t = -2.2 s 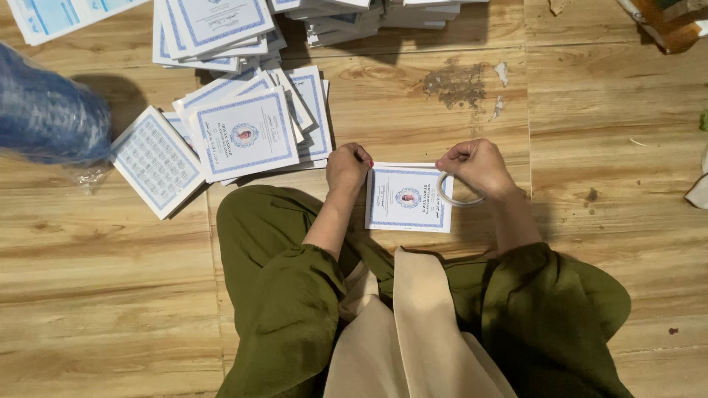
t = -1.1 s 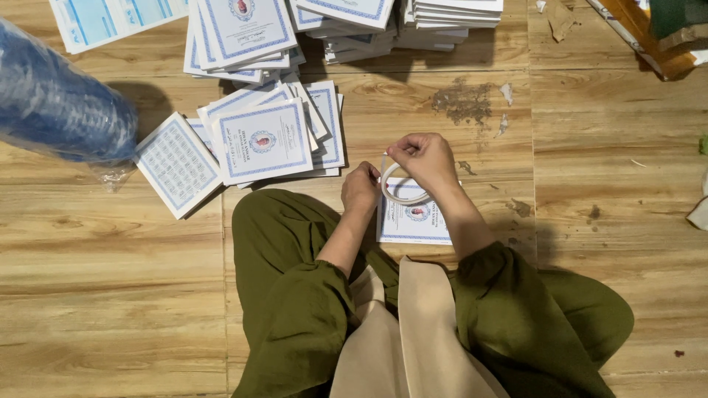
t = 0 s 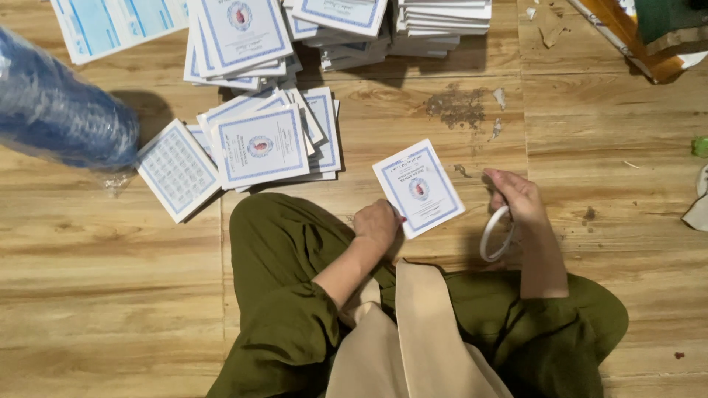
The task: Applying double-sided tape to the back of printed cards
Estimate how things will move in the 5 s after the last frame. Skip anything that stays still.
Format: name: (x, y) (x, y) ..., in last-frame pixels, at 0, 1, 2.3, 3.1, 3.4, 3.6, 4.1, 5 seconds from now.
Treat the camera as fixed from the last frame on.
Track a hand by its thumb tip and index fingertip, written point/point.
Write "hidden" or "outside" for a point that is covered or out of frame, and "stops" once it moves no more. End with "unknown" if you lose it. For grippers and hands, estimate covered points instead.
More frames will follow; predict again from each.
white double-sided tape roll: (498, 233) (455, 222) (444, 256) (421, 213) (405, 206) (404, 206) (403, 206) (497, 204)
blue-bordered printed booklet: (418, 188) (422, 218) stops
left hand: (400, 219)/(383, 214) (440, 230)/(436, 196) (455, 232)/(454, 235) (380, 190)/(384, 185) (379, 192)/(384, 184) (378, 191)/(383, 184) (379, 190)/(382, 184) (383, 185)/(385, 185)
right hand: (496, 172)/(486, 172) (460, 199)/(450, 191) (453, 214)/(444, 217) (402, 194)/(402, 191) (400, 178)/(401, 178) (399, 177)/(402, 178) (398, 178)/(402, 179) (474, 191)/(476, 185)

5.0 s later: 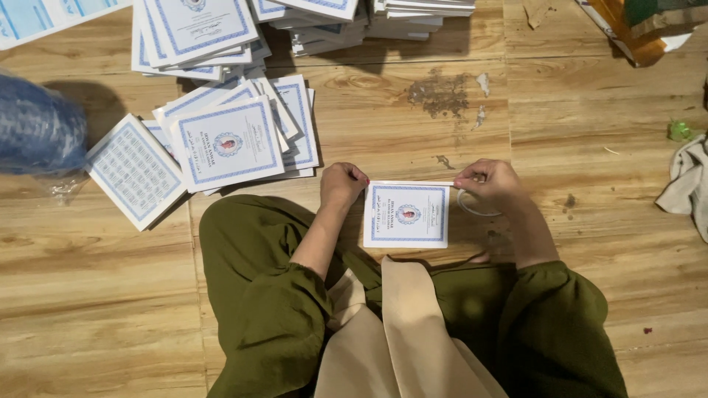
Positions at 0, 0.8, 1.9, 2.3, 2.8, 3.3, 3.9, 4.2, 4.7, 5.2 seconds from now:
white double-sided tape roll: (481, 199) (474, 212) (472, 213) (491, 217) (488, 211) (424, 230) (388, 235) (387, 236) (397, 240) (481, 200)
blue-bordered printed booklet: (407, 214) (407, 214) (407, 214) (405, 213) (438, 174) (400, 167) stops
left hand: (364, 181)/(365, 181) (364, 182)/(366, 181) (451, 221)/(454, 178) (416, 226)/(418, 166) (409, 178)/(416, 173) (371, 202)/(377, 193) (360, 205)/(365, 202) (360, 207)/(365, 202) (369, 207)/(367, 192) (365, 202)/(364, 188)
right hand: (458, 186)/(459, 179) (452, 185)/(454, 182) (455, 183)/(458, 181) (482, 176)/(498, 175) (482, 187)/(483, 180) (409, 218)/(410, 210) (379, 210)/(379, 207) (378, 210)/(379, 207) (378, 213)/(381, 205) (456, 188)/(460, 186)

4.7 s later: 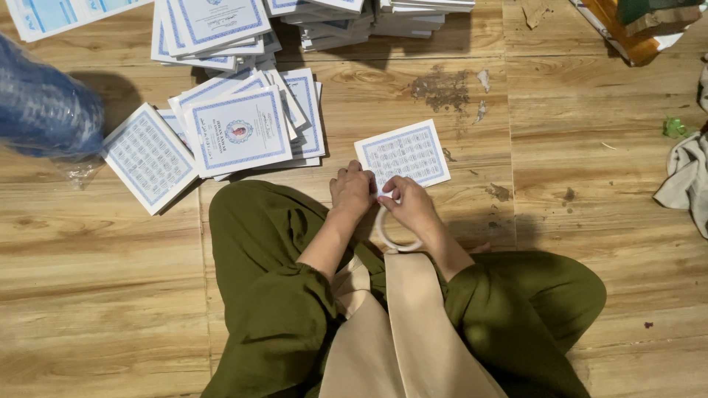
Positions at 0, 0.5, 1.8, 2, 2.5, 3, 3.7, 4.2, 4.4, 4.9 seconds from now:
white double-sided tape roll: (399, 228) (482, 190) (476, 198) (471, 203) (461, 212) (495, 204) (477, 207) (474, 209) (472, 207) (484, 194)
blue-bordered printed booklet: (403, 160) (403, 160) (403, 160) (403, 160) (395, 160) (394, 158) (304, 119) (233, 138) stops
blue-bordered printed booklet: (215, 9) (215, 9) (215, 9) (215, 9) (215, 9) (215, 9) (215, 9) outside outside (396, 167)
left hand: (373, 198)/(371, 184) (369, 193)/(369, 180) (371, 191)/(370, 181) (402, 204)/(393, 169) (436, 217)/(412, 173) (420, 210)/(433, 168) (280, 82)/(288, 74) (269, 35)/outside (230, 3)/outside (363, 134)/(360, 153)
right hand: (382, 201)/(385, 194) (457, 178)/(462, 176) (457, 174)/(459, 172) (455, 176)/(456, 174) (446, 184)/(446, 183) (462, 174)/(467, 176) (466, 165)/(484, 157) (461, 170)/(477, 162) (459, 182)/(467, 173) (494, 158)/(481, 171)

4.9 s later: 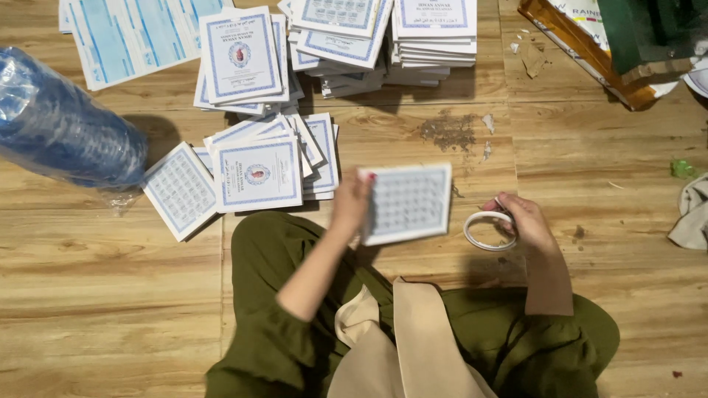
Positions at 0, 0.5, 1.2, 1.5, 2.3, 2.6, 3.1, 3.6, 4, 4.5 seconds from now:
white double-sided tape roll: (490, 230) (422, 234) (405, 230) (406, 231) (491, 229) (490, 232) (490, 234) (487, 234) (487, 237) (512, 236)
blue-bordered printed booklet: (405, 203) (429, 234) (429, 235) (429, 235) (429, 235) (429, 235) (429, 235) (429, 235) (429, 235) (421, 236)
left hand: (374, 173)/(371, 190) (388, 216)/(387, 204) (384, 211)/(386, 205) (387, 207)/(388, 206) (388, 208)/(388, 208) (389, 208)/(389, 208) (390, 209)/(390, 209) (445, 226)/(445, 196) (445, 231)/(440, 190) (436, 245)/(443, 196)
right hand: (498, 196)/(486, 208) (405, 214)/(406, 210) (398, 204)/(399, 203) (398, 204)/(399, 203) (468, 207)/(471, 204) (468, 207)/(472, 204) (470, 205)/(471, 205) (469, 207)/(470, 207) (471, 206)/(471, 207) (493, 203)/(504, 202)

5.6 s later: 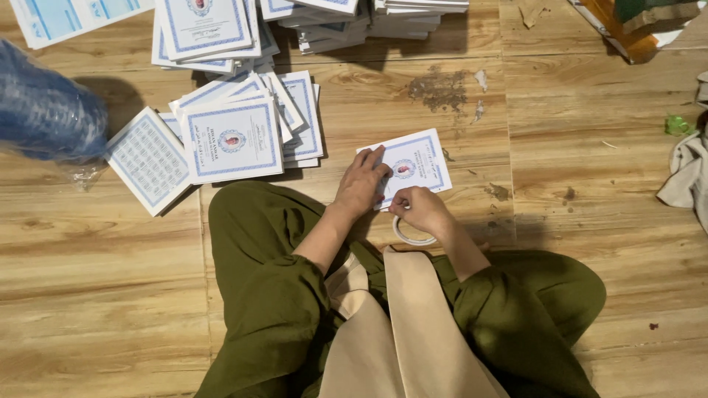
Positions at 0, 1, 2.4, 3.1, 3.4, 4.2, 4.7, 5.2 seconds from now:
white double-sided tape roll: (415, 227) (405, 224) (478, 201) (475, 204) (470, 207) (475, 222) (485, 203) (476, 206)
blue-bordered printed booklet: (404, 169) (405, 167) (405, 167) (405, 167) (405, 167) (398, 160) (323, 59) (210, 121)
blue-bordered printed booklet: (201, 12) (201, 12) (201, 12) (201, 12) (201, 12) (201, 12) (201, 12) outside
left hand: (380, 197)/(387, 175) (377, 209)/(379, 173) (376, 205)/(380, 175) (430, 231)/(433, 189) (425, 241)/(396, 194) (408, 184)/(413, 165) (277, 113)/(290, 82) (251, 25)/outside
right hand: (391, 209)/(393, 207) (384, 205)/(386, 207) (457, 184)/(460, 183) (455, 184)/(459, 185) (452, 184)/(456, 185) (452, 164)/(485, 165) (484, 158)/(508, 150) (468, 163)/(482, 162)

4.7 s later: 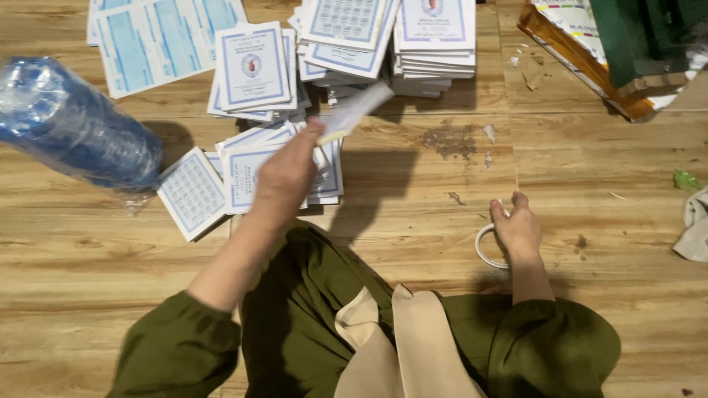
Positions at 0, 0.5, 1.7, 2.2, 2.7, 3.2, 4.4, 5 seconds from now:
white double-sided tape roll: (496, 245) (488, 248) (484, 250) (478, 234) (469, 229) (413, 242) (433, 231) (481, 225)
blue-bordered printed booklet: (352, 114) (251, 161) stops
blue-bordered printed booklet: (252, 65) (245, 61) (195, 56) (374, 127) (406, 186) (412, 190) stops
left hand: (312, 156)/(325, 132) (295, 86)/(238, 56) (171, 80)/(175, 61) (407, 193)/(395, 150) (397, 235)/(408, 209) (388, 222)/(390, 214) stops
right hand: (493, 202)/(516, 196) (479, 207)/(493, 206) (475, 214)/(482, 217) (479, 221)/(481, 209) (466, 209)/(469, 210) (399, 223)/(401, 221) (405, 220)/(414, 215) (461, 208)/(464, 205)

